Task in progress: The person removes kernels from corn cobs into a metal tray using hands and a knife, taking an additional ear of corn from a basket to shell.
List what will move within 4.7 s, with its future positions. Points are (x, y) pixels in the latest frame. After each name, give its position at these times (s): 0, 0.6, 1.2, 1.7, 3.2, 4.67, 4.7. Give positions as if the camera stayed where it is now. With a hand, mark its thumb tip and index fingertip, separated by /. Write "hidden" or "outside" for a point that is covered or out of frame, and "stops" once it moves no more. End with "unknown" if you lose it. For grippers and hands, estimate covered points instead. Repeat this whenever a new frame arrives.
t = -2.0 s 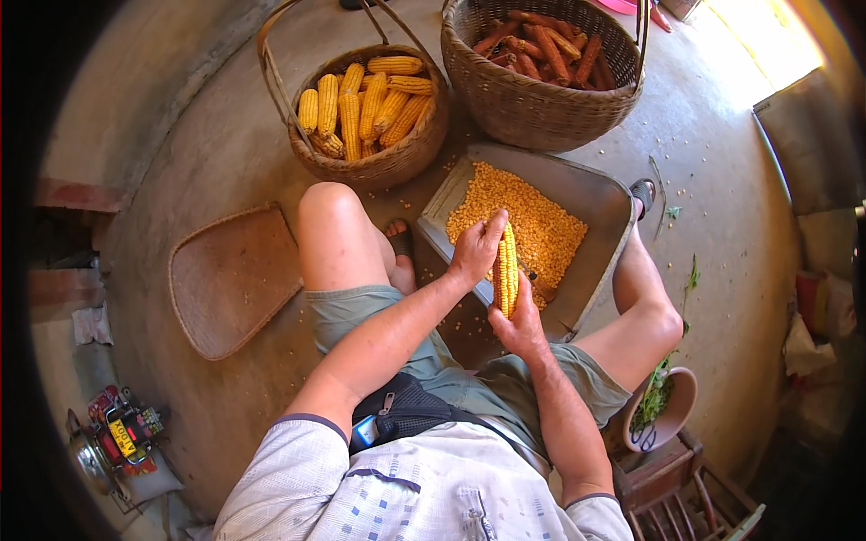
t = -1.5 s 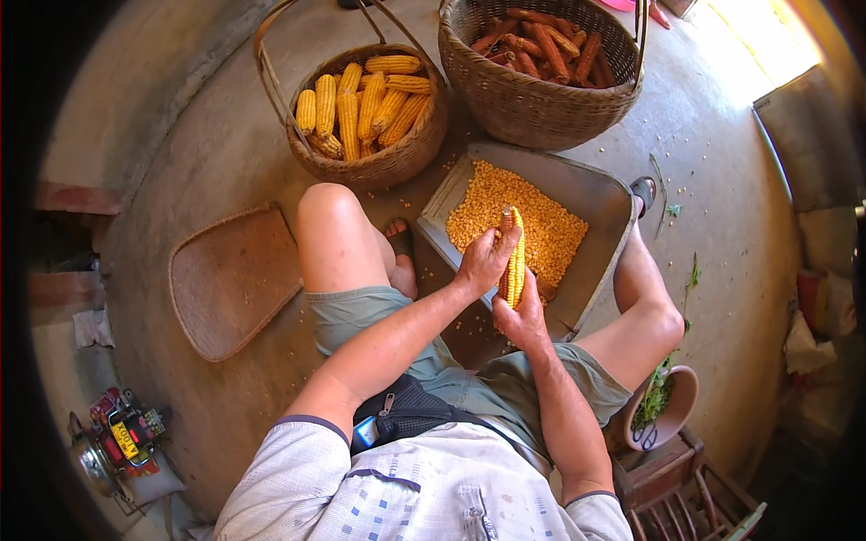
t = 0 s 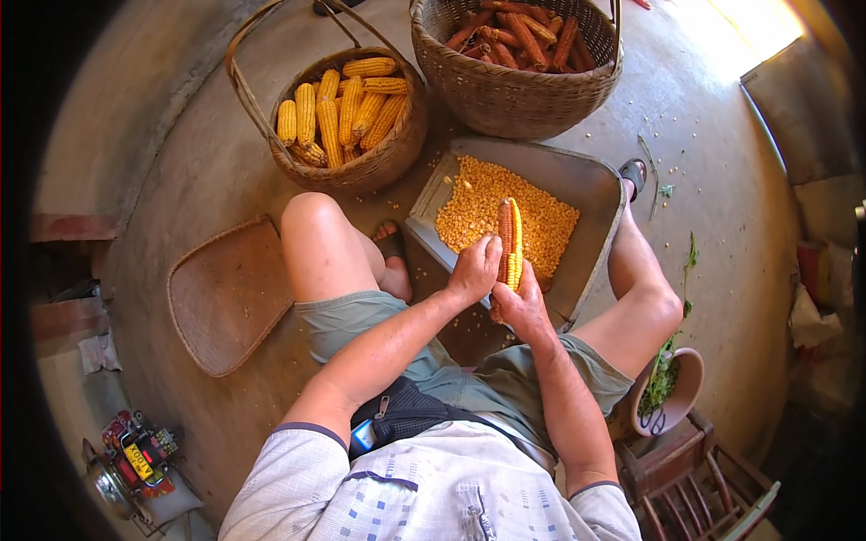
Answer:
partly shelled corn cob: (509, 258) (517, 255) (521, 253) (522, 249) (552, 254) (546, 259) (546, 259)
left hand: (502, 240)/(497, 249) (511, 251)/(509, 257) (519, 263)/(513, 265) (517, 267)/(515, 264) (535, 277)/(521, 282) (535, 268)/(528, 280) (535, 268)/(529, 281)
right hand: (494, 285)/(505, 261) (504, 277)/(509, 261) (505, 273)/(513, 257) (501, 277)/(513, 253) (561, 245)/(552, 247) (562, 242)/(545, 246) (561, 241)/(544, 246)

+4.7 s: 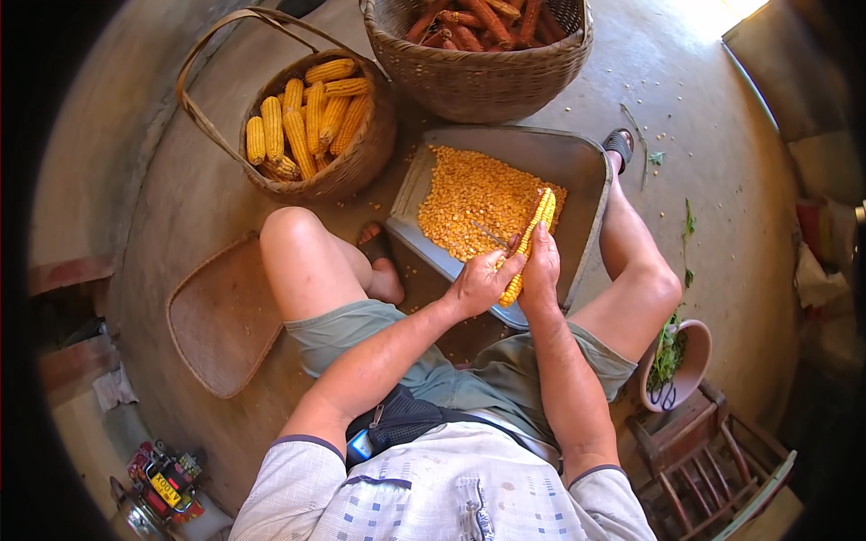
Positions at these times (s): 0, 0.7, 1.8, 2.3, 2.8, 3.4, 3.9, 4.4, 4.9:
partly shelled corn cob: (529, 246) (543, 246) (498, 232) (502, 230) (497, 235) (487, 238) (478, 244) stops
left hand: (517, 258)/(514, 271) (522, 271)/(517, 280) (500, 240)/(495, 240) (493, 232)/(496, 235) (483, 230)/(486, 235) (468, 222)/(475, 231) (468, 215)/(473, 228) (457, 202)/(468, 219) (456, 198)/(470, 213)
right hand: (543, 226)/(525, 233) (567, 225)/(546, 228) (493, 260)/(493, 244) (499, 260)/(499, 251) (494, 269)/(496, 258) (482, 279)/(485, 265) (476, 289)/(480, 274) (477, 295)/(478, 278) (478, 296)/(481, 281)

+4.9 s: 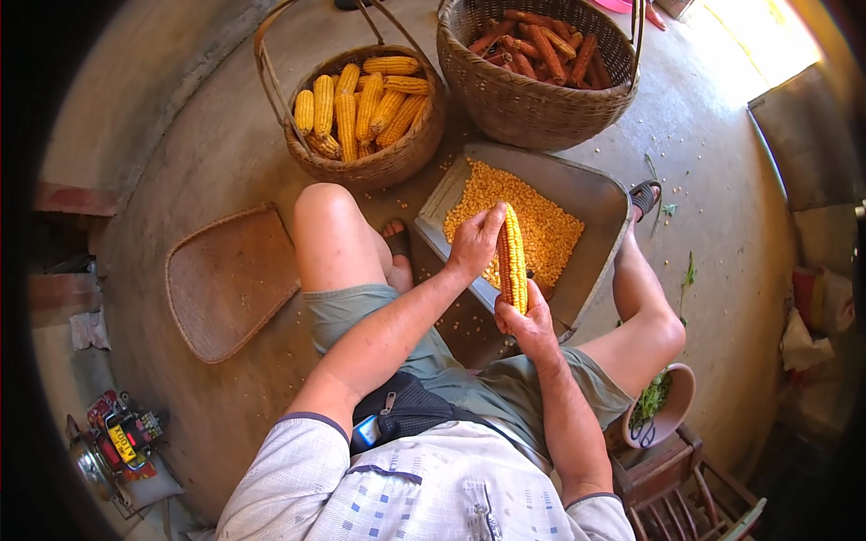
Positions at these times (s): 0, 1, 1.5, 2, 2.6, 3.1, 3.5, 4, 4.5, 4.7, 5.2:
partly shelled corn cob: (511, 260) (511, 260) (514, 259) (516, 258) (514, 260) (514, 262) (519, 259) (519, 255) (519, 252) (519, 254) (522, 246)
left hand: (499, 209)/(506, 226) (497, 204)/(502, 228) (499, 205)/(506, 223) (500, 212)/(506, 228) (492, 215)/(495, 227) (513, 228)/(502, 241) (519, 237)/(509, 249) (516, 241)/(507, 252) (512, 241)/(506, 250) (521, 251)/(514, 258) (514, 244)/(516, 253)
right hand: (501, 304)/(506, 290) (499, 305)/(505, 289) (501, 304)/(508, 288) (502, 300)/(510, 288) (502, 304)/(510, 291) (503, 303)/(510, 291) (504, 296)/(512, 285) (502, 290)/(508, 280) (502, 281)/(509, 277) (502, 281)/(513, 274) (500, 277)/(519, 258)

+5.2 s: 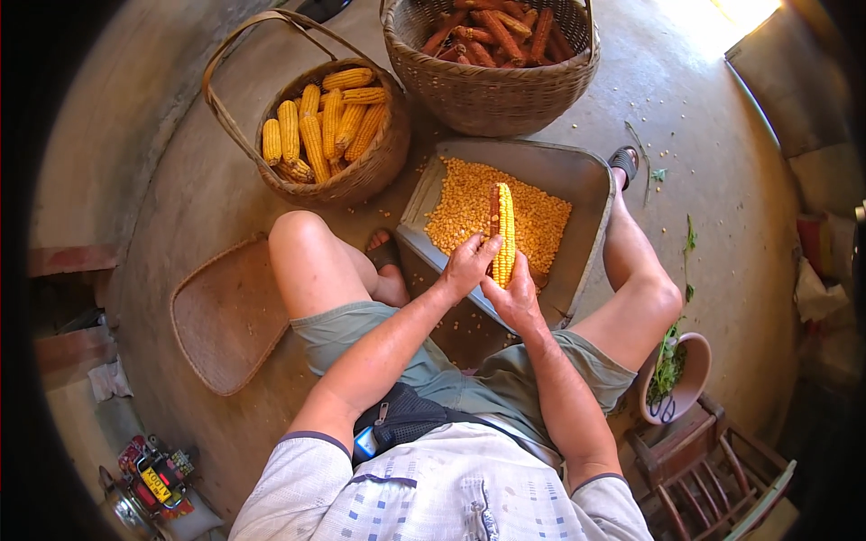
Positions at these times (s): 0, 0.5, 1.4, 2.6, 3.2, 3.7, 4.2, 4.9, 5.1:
partly shelled corn cob: (502, 238) (515, 261) (524, 263) (545, 260) (545, 261) (543, 261) (539, 264) (557, 259) (557, 260)
left hand: (493, 238)/(498, 246) (509, 248)/(516, 259) (516, 260)/(520, 274) (523, 268)/(519, 280) (512, 253)/(518, 278) (521, 270)/(520, 280) (531, 277)/(522, 285) stops
right hand: (483, 274)/(501, 252) (525, 239)/(517, 236) (541, 236)/(528, 239) (566, 236)/(553, 236) (569, 236)/(554, 235) (567, 235)/(553, 236) (556, 234)/(543, 240) (581, 235)/(565, 236) (582, 235)/(566, 235)

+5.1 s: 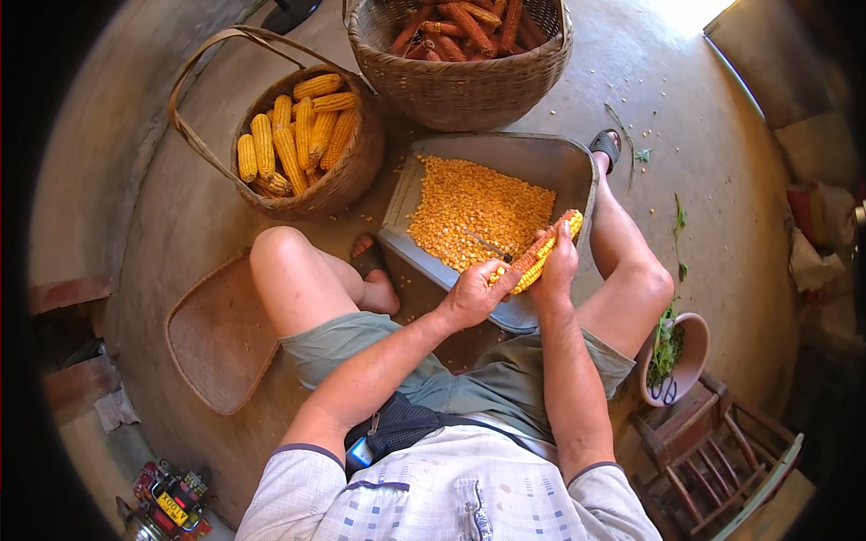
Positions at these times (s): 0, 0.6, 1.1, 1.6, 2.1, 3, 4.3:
partly shelled corn cob: (541, 253) (528, 224) (527, 219) (497, 232) (485, 233) (483, 233) (469, 241)
left hand: (517, 276)/(514, 282) (501, 255)/(503, 261) (497, 245)/(480, 219) (500, 251)/(499, 246) (490, 243)/(491, 243) (475, 233)/(480, 238) (442, 215)/(457, 226)
right hand: (565, 225)/(549, 226) (517, 232)/(513, 228) (512, 245)/(515, 239) (486, 265)/(489, 249) (479, 267)/(482, 254) (477, 272)/(478, 250) (465, 291)/(472, 250)

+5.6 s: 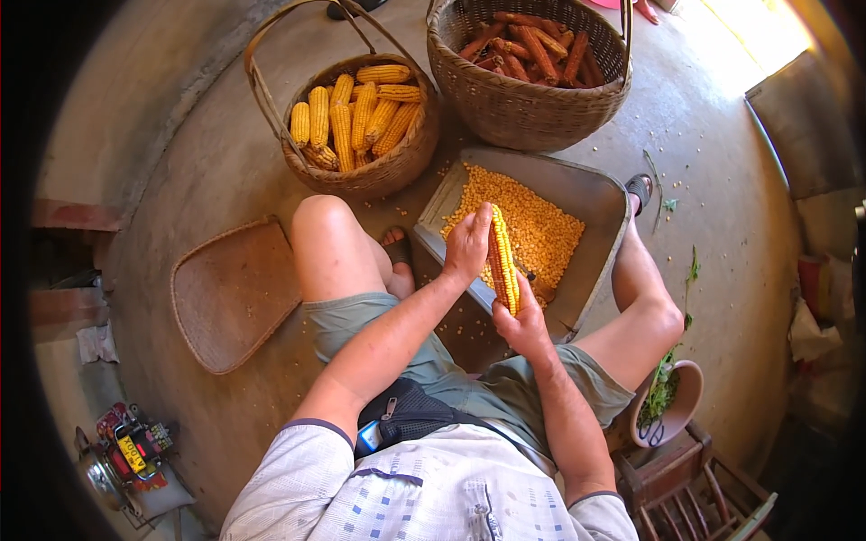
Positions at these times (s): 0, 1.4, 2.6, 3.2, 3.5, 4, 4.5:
partly shelled corn cob: (502, 261) (521, 267) (522, 278) (513, 268) (530, 271) stops
left hand: (483, 209)/(495, 228) (514, 291)/(507, 286) (518, 305)/(504, 286) (514, 299)/(509, 279) (511, 302)/(502, 283) (514, 308)/(516, 302) (506, 303)/(495, 287)
right hand: (496, 304)/(504, 272) (551, 252)/(543, 261) (538, 251)/(541, 261) (524, 253)/(528, 260) (550, 249)/(549, 263) (550, 250)/(541, 263) (529, 254)/(535, 269)

